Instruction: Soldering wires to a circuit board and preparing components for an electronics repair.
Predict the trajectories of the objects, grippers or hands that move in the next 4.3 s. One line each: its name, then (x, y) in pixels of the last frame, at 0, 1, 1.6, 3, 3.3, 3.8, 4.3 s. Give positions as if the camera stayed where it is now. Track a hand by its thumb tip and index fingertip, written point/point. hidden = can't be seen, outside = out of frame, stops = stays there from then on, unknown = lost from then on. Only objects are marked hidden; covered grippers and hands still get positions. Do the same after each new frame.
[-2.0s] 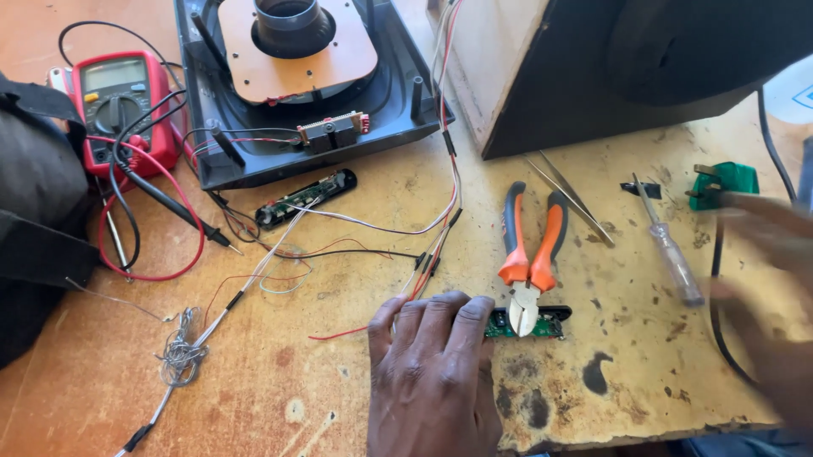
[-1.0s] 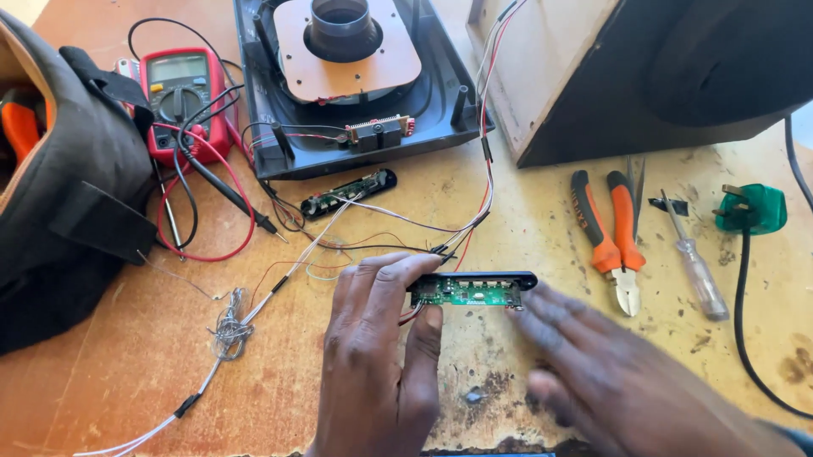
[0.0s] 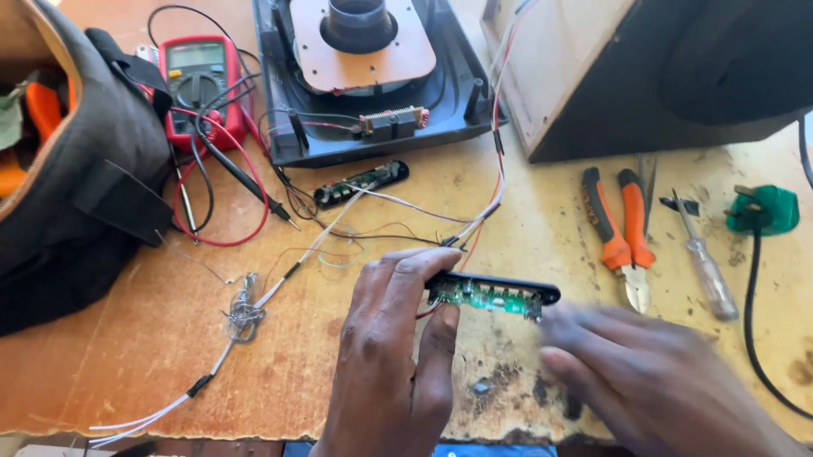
green circuit board with black faceplate: (493, 293) (475, 283) (469, 292) (677, 369) (630, 356) (544, 370) (540, 378)
left hand: (449, 303)/(460, 255) (434, 294)/(443, 253) (428, 306)/(439, 253) (428, 304)/(434, 286) (389, 286)/(407, 262) (415, 297)/(411, 297) (497, 345)/(496, 357)
right hand: (548, 368)/(535, 335) (482, 452)/(436, 379) (558, 450)/(535, 432) (722, 330)/(676, 340) (667, 330)/(636, 342) (579, 331)/(574, 359) (573, 348)/(564, 373)

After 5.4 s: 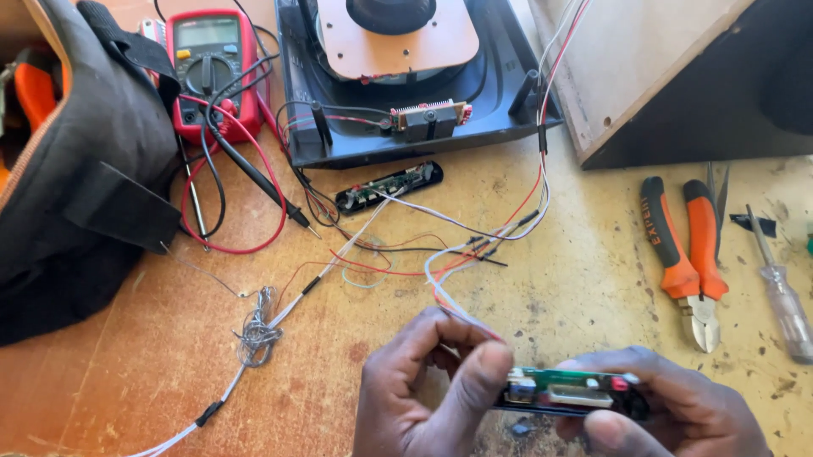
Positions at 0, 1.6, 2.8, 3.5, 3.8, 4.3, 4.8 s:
green circuit board with black faceplate: (565, 392) (563, 377) (585, 345) (489, 401) (489, 384) (511, 397) (504, 393)
left hand: (503, 353)/(498, 354) (544, 374)/(535, 289) unknown
right hand: (589, 418)/(570, 374) (589, 415)/(574, 416) (591, 345)/(578, 335) (525, 358)/(487, 364) (527, 440)/(516, 350) (560, 423)/(522, 397) (547, 425)/(519, 399)

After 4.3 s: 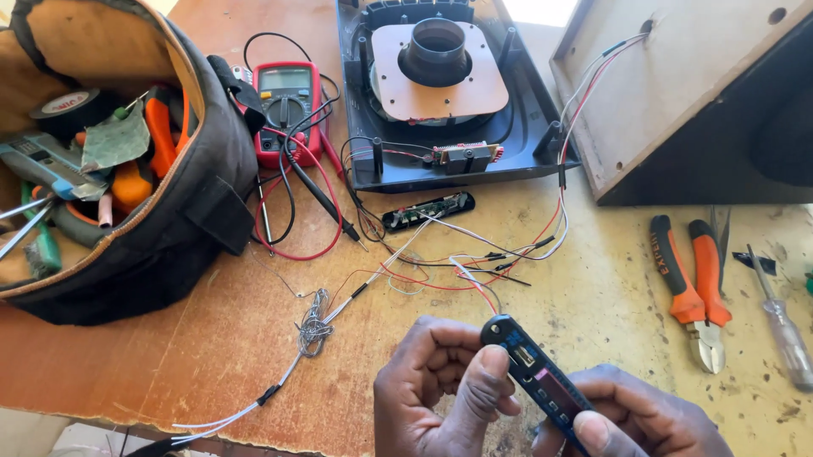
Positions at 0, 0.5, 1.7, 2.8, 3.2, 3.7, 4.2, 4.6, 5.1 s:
green circuit board with black faceplate: (542, 378) (533, 378) (561, 347) (662, 360) (608, 359) (581, 353) stops
circuit board with black faceplate and long white leads: (428, 212) (428, 212) (428, 212) (428, 212) (436, 208) (395, 183) (480, 370) (468, 364) (479, 365)
white and brown wire pair: (518, 254) (518, 254) (518, 254) (518, 254) (518, 254) (535, 192) (520, 277) (538, 316) (557, 308)
tangled bundle of solder wire: (313, 328) (313, 328) (313, 328) (313, 328) (306, 346) (297, 375) (285, 411) (282, 410) (293, 409)
left hand: (499, 349)/(492, 352) (508, 349)/(499, 347) (525, 352)/(503, 303) (447, 283)/(452, 266) (413, 225)/(417, 212) (394, 188)/(401, 192) (464, 325)/(473, 333) (483, 386)/(465, 330) (465, 370)/(469, 309)
right hand: (578, 423)/(543, 403) (565, 430)/(539, 408) (578, 396)/(595, 362) (698, 412)/(691, 384) (633, 392)/(652, 358) (632, 368)/(632, 339) (531, 330)/(520, 274) (515, 329)/(518, 308) (558, 318)/(562, 289)

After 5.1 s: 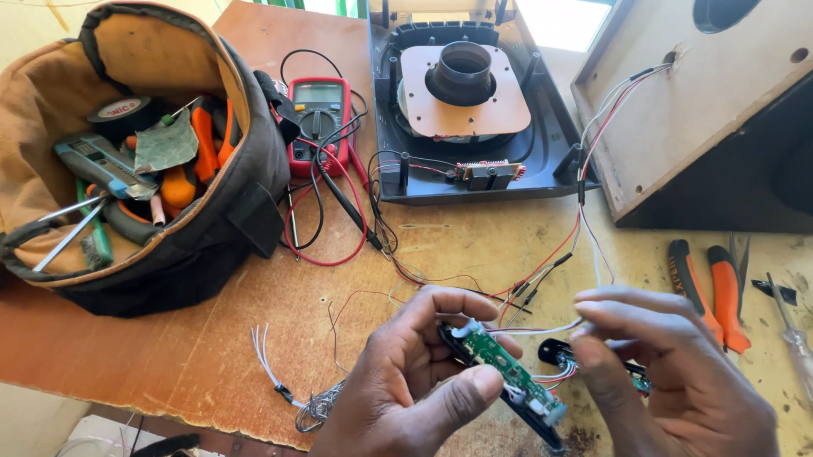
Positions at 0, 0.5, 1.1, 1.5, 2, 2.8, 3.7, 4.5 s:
circuit board with black faceplate and long white leads: (504, 374) (505, 361) (508, 361) (499, 350) (498, 325) (499, 301) (464, 327) (478, 342)
white and brown wire pair: (578, 325) (563, 317) (577, 322) (566, 319) (574, 336) (556, 338) (558, 325) (562, 316)
tangled bundle of solder wire: (323, 406) (327, 405) (330, 397) (331, 397) (331, 397) (332, 383) (334, 403) (345, 392)
left hand: (494, 377)/(496, 320) (485, 370)/(497, 288) (480, 362)/(488, 275) (495, 353)/(486, 285) (480, 346)/(475, 359) (464, 378)/(471, 387) (486, 332)/(481, 318) (480, 316)/(477, 309)
right hand: (583, 333)/(587, 306) (564, 398)/(570, 347) (540, 427)/(543, 380) (522, 385)/(516, 365) (517, 402)/(524, 378) (514, 418)/(509, 384) (575, 306)/(562, 289) (753, 356)/(713, 315)

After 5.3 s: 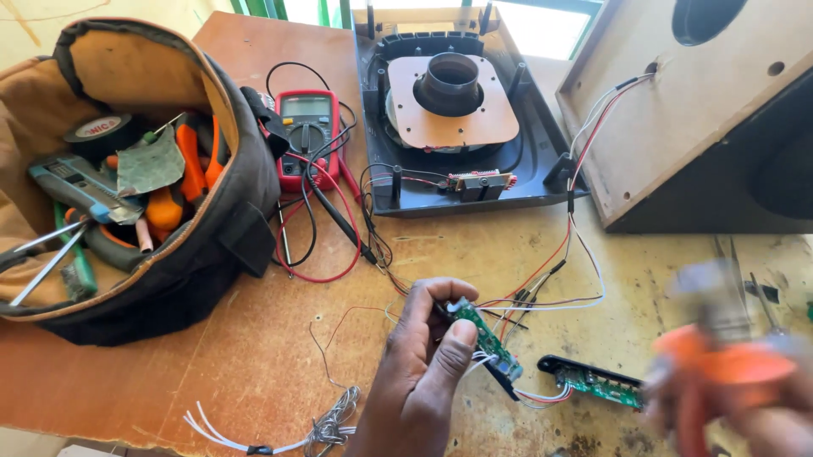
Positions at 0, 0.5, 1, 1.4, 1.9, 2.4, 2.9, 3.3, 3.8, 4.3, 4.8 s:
orange-handled cutting pliers: (718, 362) (562, 392) (555, 386) (553, 387) (549, 388) (556, 395) (546, 394) (545, 394) (544, 394) (592, 402) (586, 408)
circuit board with black faceplate and long white leads: (483, 343) (474, 352) (472, 355) (474, 353) (474, 356) (476, 361) (472, 360) (473, 361) (474, 363) (412, 309) (121, 3)
white and brown wire pair: (572, 305) (561, 303) (561, 304) (562, 303) (563, 305) (562, 307) (547, 303) (550, 301) (551, 305) (537, 307) (537, 307)
tangled bundle of solder wire: (334, 421) (324, 421) (324, 421) (324, 421) (324, 421) (324, 421) (324, 421) (324, 421) (324, 421) (308, 390) (282, 340)
left hand: (466, 320)/(478, 298) (466, 328)/(471, 302) (460, 331)/(466, 303) (458, 330)/(465, 304) (459, 333)/(468, 309) (465, 338)/(473, 313) (463, 340)/(469, 315) (464, 345)/(471, 317) (470, 347)/(476, 318) (400, 308)/(391, 253) (157, 31)/outside
right hand: (740, 416)/(715, 431) (576, 444)/(559, 435) (558, 437)/(551, 433) (558, 439)/(541, 432) (556, 432)/(565, 451) (560, 437)/(555, 435) (543, 449)/(543, 448) (545, 453)/(540, 442) (547, 440)/(550, 439) (601, 431)/(576, 421) (608, 414)/(569, 410)

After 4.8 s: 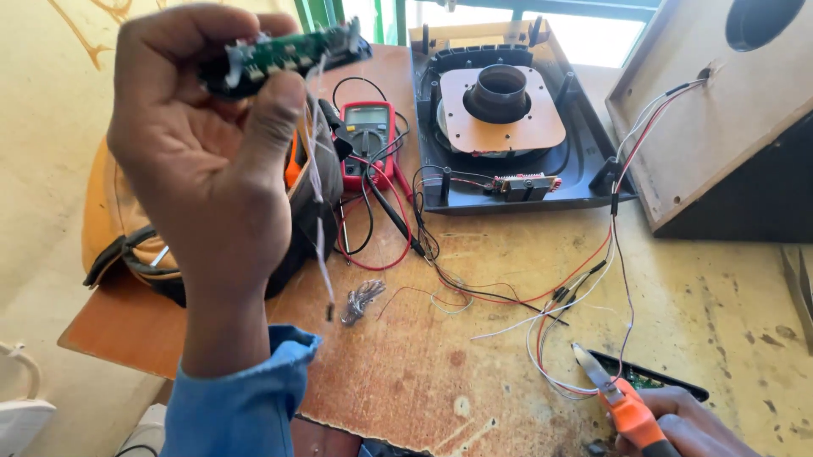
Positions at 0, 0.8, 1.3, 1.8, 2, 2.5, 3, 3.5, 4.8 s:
orange-handled cutting pliers: (628, 409) (629, 441) (790, 376) (772, 327) outside stops
circuit board with black faceplate and long white leads: (290, 57) (393, 149) (421, 174) stops
white and brown wire pair: (572, 302) (572, 302) (572, 302) (597, 301) (626, 304) (635, 339) (637, 331) (623, 336) (599, 327)
left hand: (298, 70)/(245, 37) (380, 178)/(396, 184) (500, 313)/(501, 310) (528, 326)/(518, 331) (569, 338)/(552, 343) (607, 359)/(597, 364) (600, 358)/(589, 365) (594, 353)/(586, 357) (571, 350)/(575, 350)
right hand: (655, 425)/(613, 419) (647, 454)/(614, 425) (753, 424)/(750, 410) (723, 354)/(746, 341) (734, 354)/(743, 317) (632, 328)/(630, 336) (666, 326)/(682, 293) (620, 331)/(625, 330) (606, 343)/(601, 334)

